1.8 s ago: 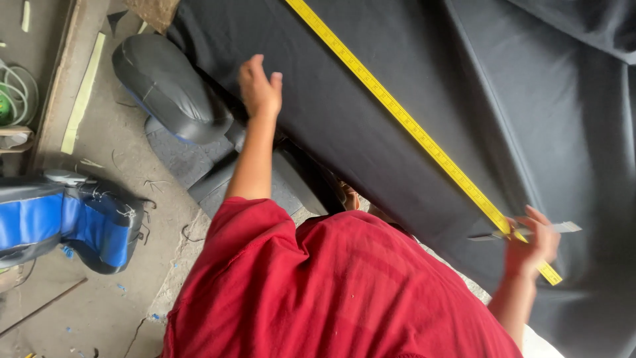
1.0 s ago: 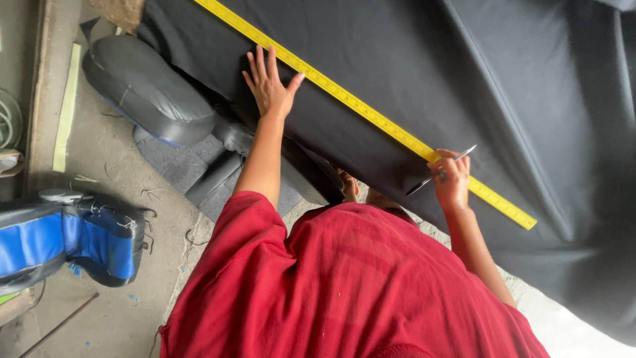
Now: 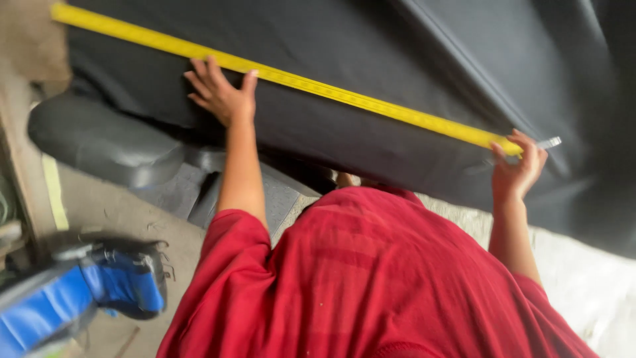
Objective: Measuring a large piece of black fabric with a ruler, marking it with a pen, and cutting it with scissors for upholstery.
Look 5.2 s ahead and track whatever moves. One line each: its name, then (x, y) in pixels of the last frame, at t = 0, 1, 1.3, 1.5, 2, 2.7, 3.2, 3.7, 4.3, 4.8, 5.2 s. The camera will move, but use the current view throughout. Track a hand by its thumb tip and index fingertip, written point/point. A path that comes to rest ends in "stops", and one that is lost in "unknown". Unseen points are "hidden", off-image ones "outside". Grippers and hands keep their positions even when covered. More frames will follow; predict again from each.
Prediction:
long yellow ruler: (290, 81) (263, 69) (289, 73) (317, 72) (349, 111) (429, 142) (406, 120) (342, 110) (342, 110) (342, 110) (321, 105)
silver and black pen: (517, 154) (124, 11) (258, 64) (414, 115) (487, 174) (583, 209) (552, 195) (546, 182) (590, 238) (608, 223) outside
large black fabric sheet: (378, 75) (378, 75) (378, 75) (378, 75) (378, 75) (450, 132) (410, 85) (381, 78) (441, 142) (487, 150) (478, 144)
left hand: (254, 70)/(207, 56) (252, 70)/(204, 55) (252, 72)/(206, 56) (253, 69)/(206, 51) (295, 120)/(259, 108) (228, 121)/(227, 123) (115, 68)/(129, 49) (143, 65)/(102, 59) (334, 136)/(325, 120) (348, 143)/(342, 122) (354, 134)/(369, 121)
right hand: (497, 142)/(508, 138) (112, 11)/(122, 16) (254, 68)/(253, 69) (408, 115)/(395, 113) (472, 178)/(479, 171) (556, 208)/(570, 202) (529, 194)/(534, 188) (539, 180)/(538, 178) (594, 230)/(604, 236) (581, 213)/(599, 215) outside

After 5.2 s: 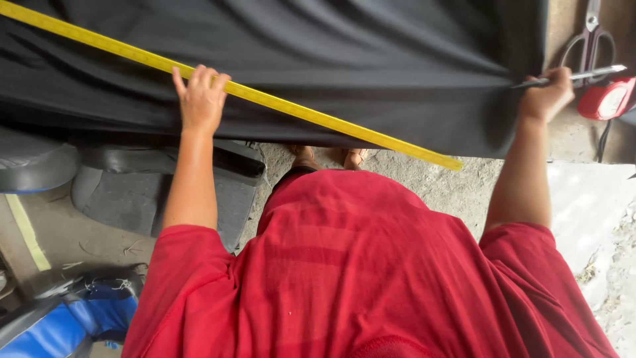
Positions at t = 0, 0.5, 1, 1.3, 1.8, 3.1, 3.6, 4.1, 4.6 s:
long yellow ruler: (227, 87) (321, 110) (332, 103) (354, 118) (363, 98) (317, 97) (314, 92) (323, 93) (314, 95)
silver and black pen: (568, 78) (465, 109) (429, 132) (430, 126) (449, 100) (502, 89) (486, 76) (244, 55) (173, 64)
large black fabric sheet: (298, 65) (288, 54) stops
left hand: (223, 95)/(229, 78) (291, 117)/(295, 101) (265, 106)/(248, 79) (251, 113)/(228, 92) (241, 86)/(178, 79) (216, 81)/(173, 81) (227, 80)/(182, 79) (230, 82)/(183, 83) (227, 85)/(185, 85)
right hand: (534, 77)/(542, 80) (435, 132)/(452, 105) (420, 147)/(426, 123) (428, 143)/(423, 128) (442, 113)/(443, 99) (475, 113)/(481, 109) (469, 106)/(472, 104) (280, 63)/(272, 62) (205, 71)/(198, 71)

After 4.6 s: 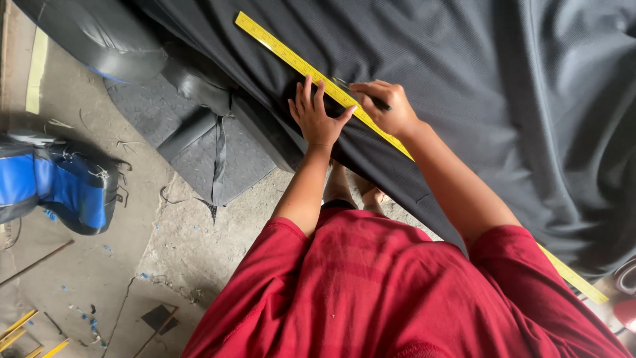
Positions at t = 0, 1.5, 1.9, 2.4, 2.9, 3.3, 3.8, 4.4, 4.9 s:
long yellow ruler: (417, 157) (492, 152) outside outside stops
silver and black pen: (362, 93) (598, 248) outside outside stops
large black fabric sheet: (457, 99) (457, 99) (457, 99) (486, 164) (519, 173) (528, 179) (529, 190) (533, 193) (537, 191)
large maroon-handled scissors: (627, 276) (627, 276) (627, 276) outside outside outside outside outside (610, 301)
left hand: (355, 103)/(321, 81) (326, 85)/(308, 73) (492, 215)/(493, 211) (568, 283)/(577, 274) (580, 278)/(577, 264) (582, 278)/(585, 272) (588, 289)/(588, 288) (594, 298)/(589, 298) (588, 305)/(587, 300)
right hand: (360, 94)/(353, 89) (537, 250)/(558, 258) outside outside outside outside outside/(633, 329) (626, 327)/(624, 332) (603, 308)/(598, 302)

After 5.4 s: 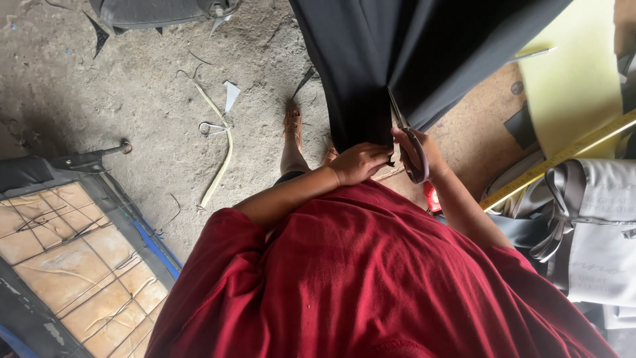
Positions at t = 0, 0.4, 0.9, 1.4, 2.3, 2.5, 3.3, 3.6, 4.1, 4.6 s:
large black fabric sheet: (417, 50) (426, 38) (431, 15) outside outside outside outside outside outside outside
large maroon-handled scissors: (406, 134) (393, 113) (370, 83) (349, 43) outside outside outside outside outside outside
left hand: (386, 162)/(389, 159) (368, 146)/(369, 141) (352, 134)/(351, 112) (334, 140)/(336, 120) (272, 144)/(281, 126) (245, 138)/(256, 125) (195, 109)/(209, 108) (222, 12)/outside outside outside
right hand: (393, 129)/(394, 142) (379, 108)/(380, 124) (353, 73)/(359, 93) (330, 33)/(342, 54) outside outside outside outside outside outside

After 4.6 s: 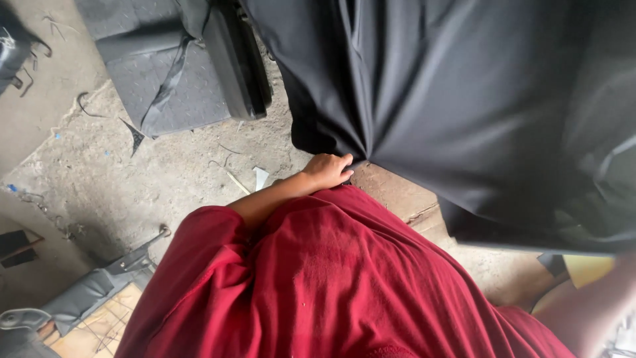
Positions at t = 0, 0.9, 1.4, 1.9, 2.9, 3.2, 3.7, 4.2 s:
large black fabric sheet: (477, 104) (454, 108) (457, 108) (456, 106) (437, 82) (436, 80) (430, 63) (430, 19)
large maroon-handled scissors: (515, 159) (382, 184) (374, 170) (362, 151) (335, 109) (332, 92) (317, 67) (310, 53)
left hand: (352, 172)/(349, 164) (360, 183)/(363, 174) (351, 188)/(353, 182) (342, 194)/(346, 188) (314, 200)/(317, 197) (305, 201)/(309, 198) (268, 193)/(274, 192) (301, 59)/(293, 32)
right hand: outside/(633, 185) (369, 183)/(375, 191) (359, 170)/(366, 178) (344, 146)/(355, 158) (317, 100)/(328, 115) (311, 83)/(324, 98) (298, 56)/(312, 78) (293, 45)/(304, 66)

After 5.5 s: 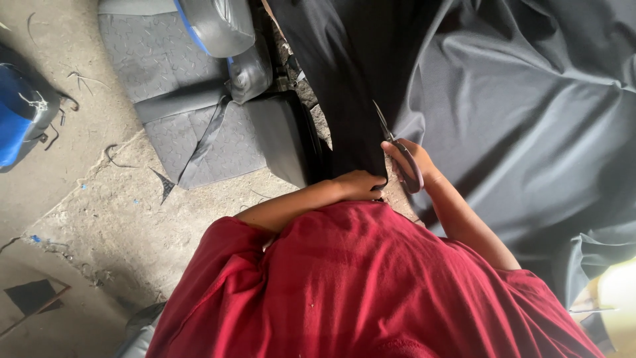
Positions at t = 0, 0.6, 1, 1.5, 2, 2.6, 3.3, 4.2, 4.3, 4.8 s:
large black fabric sheet: (502, 129) (499, 128) (495, 125) (494, 120) (489, 118) (484, 113) (474, 89) (464, 44) (469, 36) (467, 11)
large maroon-handled scissors: (396, 146) (394, 147) (386, 145) (380, 135) (376, 126) (369, 106) (350, 67) (320, 10) outside outside
left hand: (382, 193)/(387, 186) (319, 100)/(312, 108) (356, 140)/(340, 128) (364, 138)/(358, 133) (355, 114)/(354, 114) (354, 123)/(354, 123) (345, 127)/(345, 128) (334, 128)/(333, 132) stops
right hand: (383, 144)/(390, 158) (383, 141)/(381, 154) (371, 145)/(377, 155) (367, 130)/(373, 149) (361, 123)/(369, 138) (353, 102)/(364, 123) (332, 61)/(344, 78) (298, 3)/(314, 26) outside/(309, 18) outside

